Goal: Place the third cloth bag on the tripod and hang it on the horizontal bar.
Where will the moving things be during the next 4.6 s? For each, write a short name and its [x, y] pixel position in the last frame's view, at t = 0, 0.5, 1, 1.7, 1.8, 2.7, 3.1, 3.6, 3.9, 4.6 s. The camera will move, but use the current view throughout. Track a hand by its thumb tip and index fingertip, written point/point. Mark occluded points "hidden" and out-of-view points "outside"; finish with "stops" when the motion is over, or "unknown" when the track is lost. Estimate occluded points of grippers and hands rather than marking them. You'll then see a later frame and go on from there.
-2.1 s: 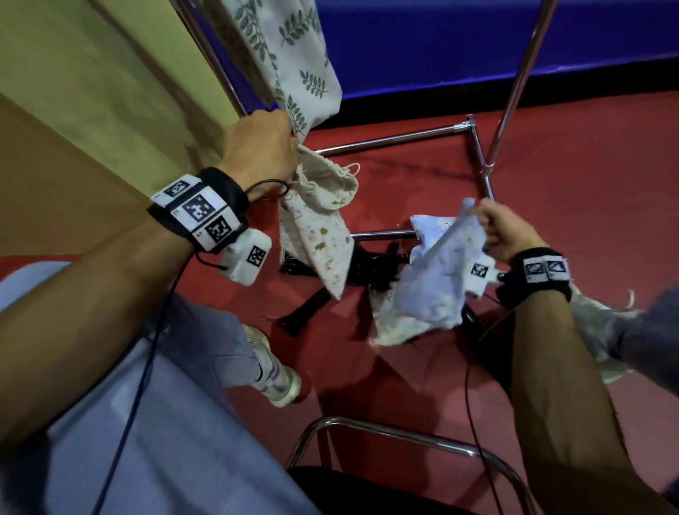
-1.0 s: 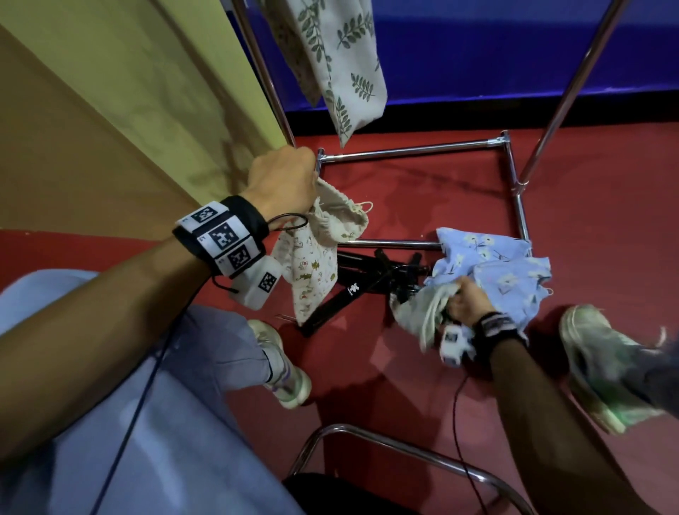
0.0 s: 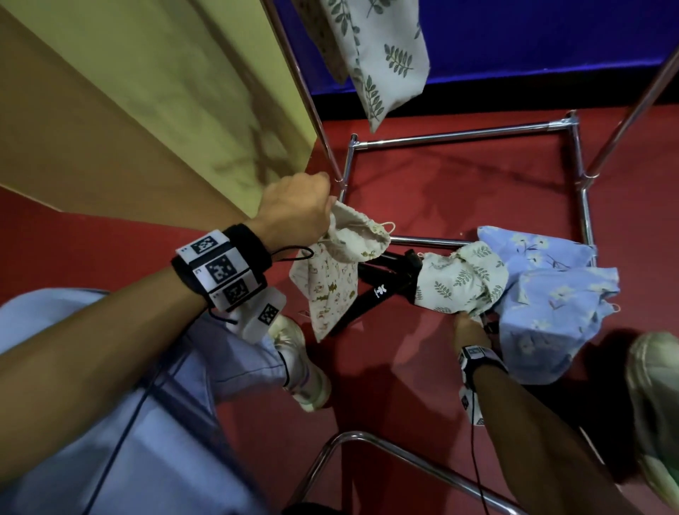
cream patterned drawstring bag: [334, 263] [335, 295] [358, 293] [307, 279] [281, 276] [263, 290] [244, 256] [344, 242] [377, 238] [406, 240]
black tripod with T-handle: [369, 299] [369, 299] [369, 299] [369, 299] [369, 299] [353, 324] [382, 149] hidden [656, 77] hidden
blue floral cloth bag: [530, 251] [530, 251] [530, 251] [530, 251] [530, 251] [530, 251] [521, 249] [507, 248] [547, 286] [532, 243]
left hand: [334, 189]/[321, 196] [323, 190]/[290, 218] [301, 159]/[315, 189] [277, 216]/[263, 243] [256, 226]/[239, 248] [231, 241]/[218, 266] [223, 198]/[213, 225] [307, 151]/[289, 187] [355, 156]/[337, 191] [379, 150]/[361, 186]
right hand: [458, 327]/[457, 325] [393, 151]/[388, 167] [379, 259]/[376, 277] [368, 185]/[376, 206] [378, 242]/[389, 254] [391, 308]/[387, 303] [398, 205]/[404, 199] [600, 24]/[643, 9] [554, 192]/[574, 181] [616, 12]/outside

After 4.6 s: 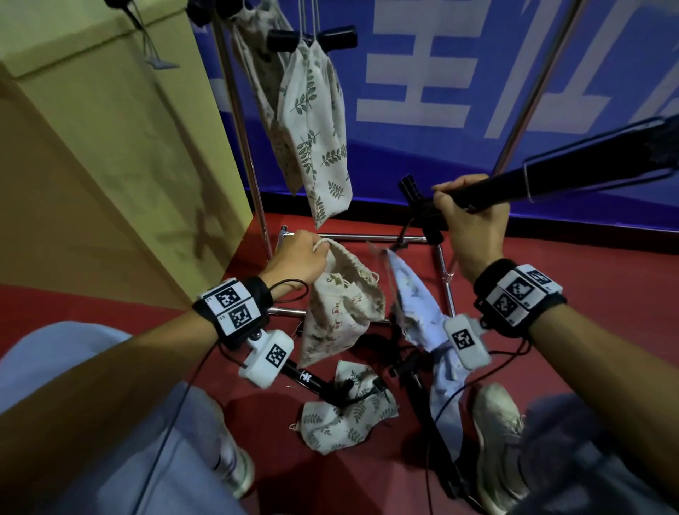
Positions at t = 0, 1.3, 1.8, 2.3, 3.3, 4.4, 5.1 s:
cream patterned drawstring bag: [342, 303] [317, 371] [305, 383] [314, 371] [277, 311] [285, 329] [310, 320]
black tripod with T-handle: [541, 178] [440, 139] [430, 141] [389, 194] [350, 259] [332, 301] [385, 260]
blue floral cloth bag: [416, 303] [378, 334] [347, 397] [357, 356] [335, 401] stops
left hand: [325, 242]/[313, 264] [356, 317]/[338, 311] [349, 325]/[346, 329] [351, 316]/[328, 322] [270, 269]/[267, 285] [307, 269]/[295, 294] [314, 236]/[331, 250]
right hand: [438, 198]/[450, 193] [400, 213]/[419, 214] [397, 213]/[412, 202] [390, 256]/[404, 244] [399, 288]/[398, 274] [376, 300]/[358, 286] [352, 309]/[342, 304]

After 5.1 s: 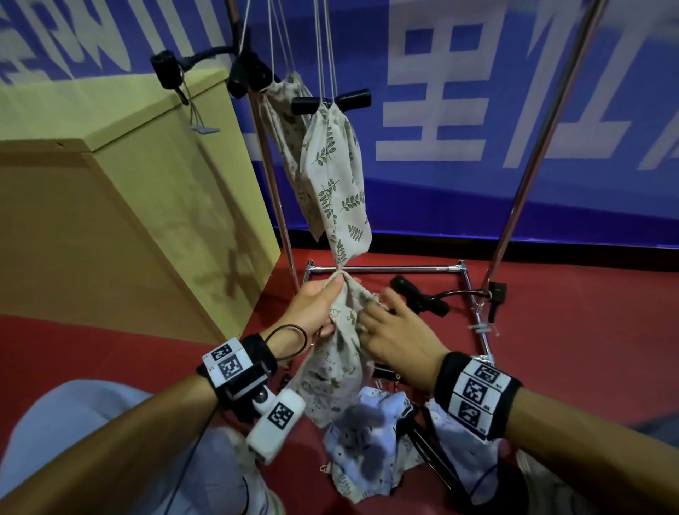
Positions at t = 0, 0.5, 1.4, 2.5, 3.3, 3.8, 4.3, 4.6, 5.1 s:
cream patterned drawstring bag: [337, 356] [341, 311] [422, 401] [430, 399] [395, 371] [387, 359] [367, 380] [366, 396] [357, 346]
black tripod with T-handle: [408, 295] [384, 320] [371, 308] [362, 311] [389, 279] [392, 288] [373, 294] [367, 310] [336, 299]
left hand: [339, 274]/[355, 287] [351, 251]/[372, 254] [403, 333]/[418, 334] [399, 333]/[423, 326] [382, 306]/[365, 321] [341, 276]/[337, 283] [389, 308]/[384, 315] [391, 313]/[375, 326] [335, 268]/[327, 286]
right hand: [378, 344]/[368, 338] [385, 322]/[381, 350] [411, 328]/[392, 324] [391, 354]/[378, 355] [376, 303]/[377, 299] [383, 318]/[387, 308] [364, 324]/[355, 311] [372, 358]/[353, 313] [386, 315]/[396, 312]

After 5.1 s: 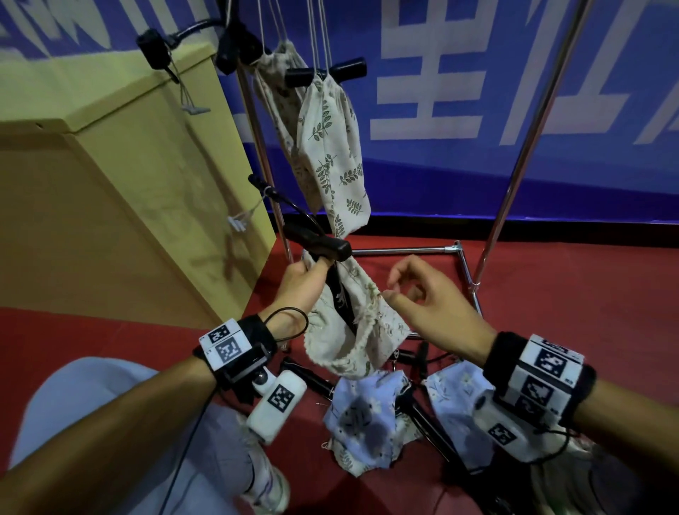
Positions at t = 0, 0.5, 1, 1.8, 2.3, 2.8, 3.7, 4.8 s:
cream patterned drawstring bag: [355, 324] [347, 330] [333, 319] [337, 329] [360, 339] [360, 319] [360, 347] [396, 343]
black tripod with T-handle: [333, 278] [330, 279] [306, 283] [308, 289] [335, 286] [343, 292] [359, 312] [403, 298]
left hand: [331, 247]/[324, 266] [328, 257]/[319, 275] [306, 263]/[289, 281] [304, 270]/[293, 289] [261, 272]/[252, 273] [263, 236]/[265, 236] [362, 245]/[342, 182] [399, 211]/[394, 220]
right hand: [384, 292]/[394, 289] [361, 316]/[385, 341] [378, 272]/[375, 276] [373, 266]/[373, 262] [436, 262]/[447, 255] [412, 216]/[422, 217] [356, 250]/[354, 229] [446, 245]/[444, 262]

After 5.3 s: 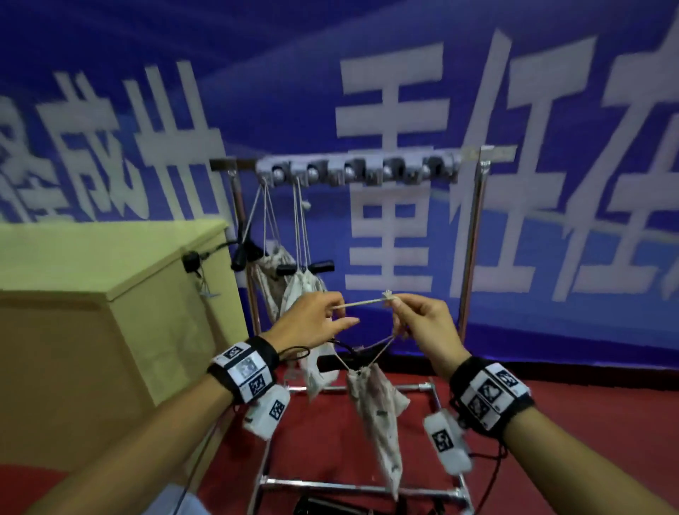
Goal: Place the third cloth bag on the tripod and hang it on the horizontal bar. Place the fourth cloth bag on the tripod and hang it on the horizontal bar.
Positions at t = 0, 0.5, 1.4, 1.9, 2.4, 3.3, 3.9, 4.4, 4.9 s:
cream patterned drawstring bag: [379, 419] [342, 316] [347, 333] [350, 310] [352, 321] [340, 326] stops
black tripod with T-handle: [355, 359] [330, 245] [342, 283] [341, 255] [349, 270] [345, 265] stops
blue floral cloth bag: outside outside outside outside outside outside outside outside [339, 484]
left hand: [355, 314]/[338, 319] [317, 160]/[305, 191] [334, 191]/[324, 211] [327, 175]/[335, 173] [323, 183]/[324, 182] [304, 473]/[300, 464] outside outside [341, 435]/[343, 450]
right hand: [394, 299]/[383, 306] [356, 162]/[348, 177] [343, 213]/[337, 224] [338, 176]/[333, 193] [346, 209]/[340, 217] [334, 442]/[330, 440] [294, 453]/[291, 458] [303, 451]/[301, 458] [346, 466]/[342, 421]

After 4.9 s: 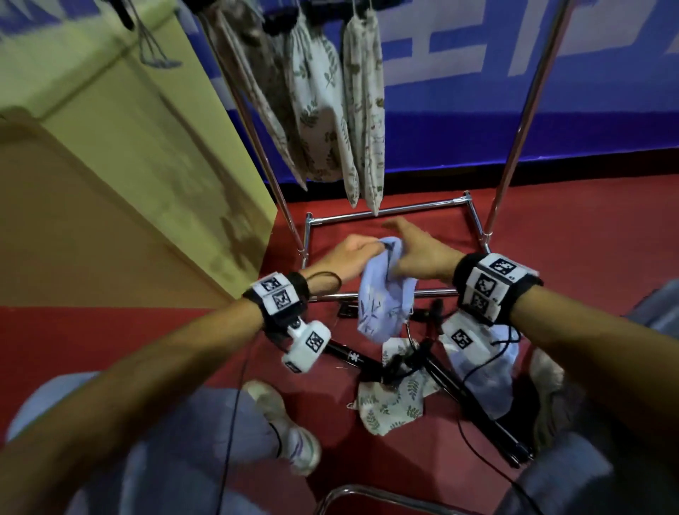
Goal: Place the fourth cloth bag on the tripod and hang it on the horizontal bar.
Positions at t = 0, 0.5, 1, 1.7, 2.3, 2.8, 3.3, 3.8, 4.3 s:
blue floral cloth bag: [384, 292] [368, 248] [401, 309] [348, 336] [340, 332] [295, 323] [261, 317] [265, 308] [271, 303]
left hand: [378, 247]/[383, 261] [303, 178]/[312, 202] [385, 307]/[386, 284] [360, 255]/[338, 286] [322, 273]/[317, 277] unknown
right hand: [388, 276]/[377, 234] [404, 241]/[403, 252] [409, 242]/[395, 255] [404, 203]/[385, 219] [379, 259]/[384, 262] unknown

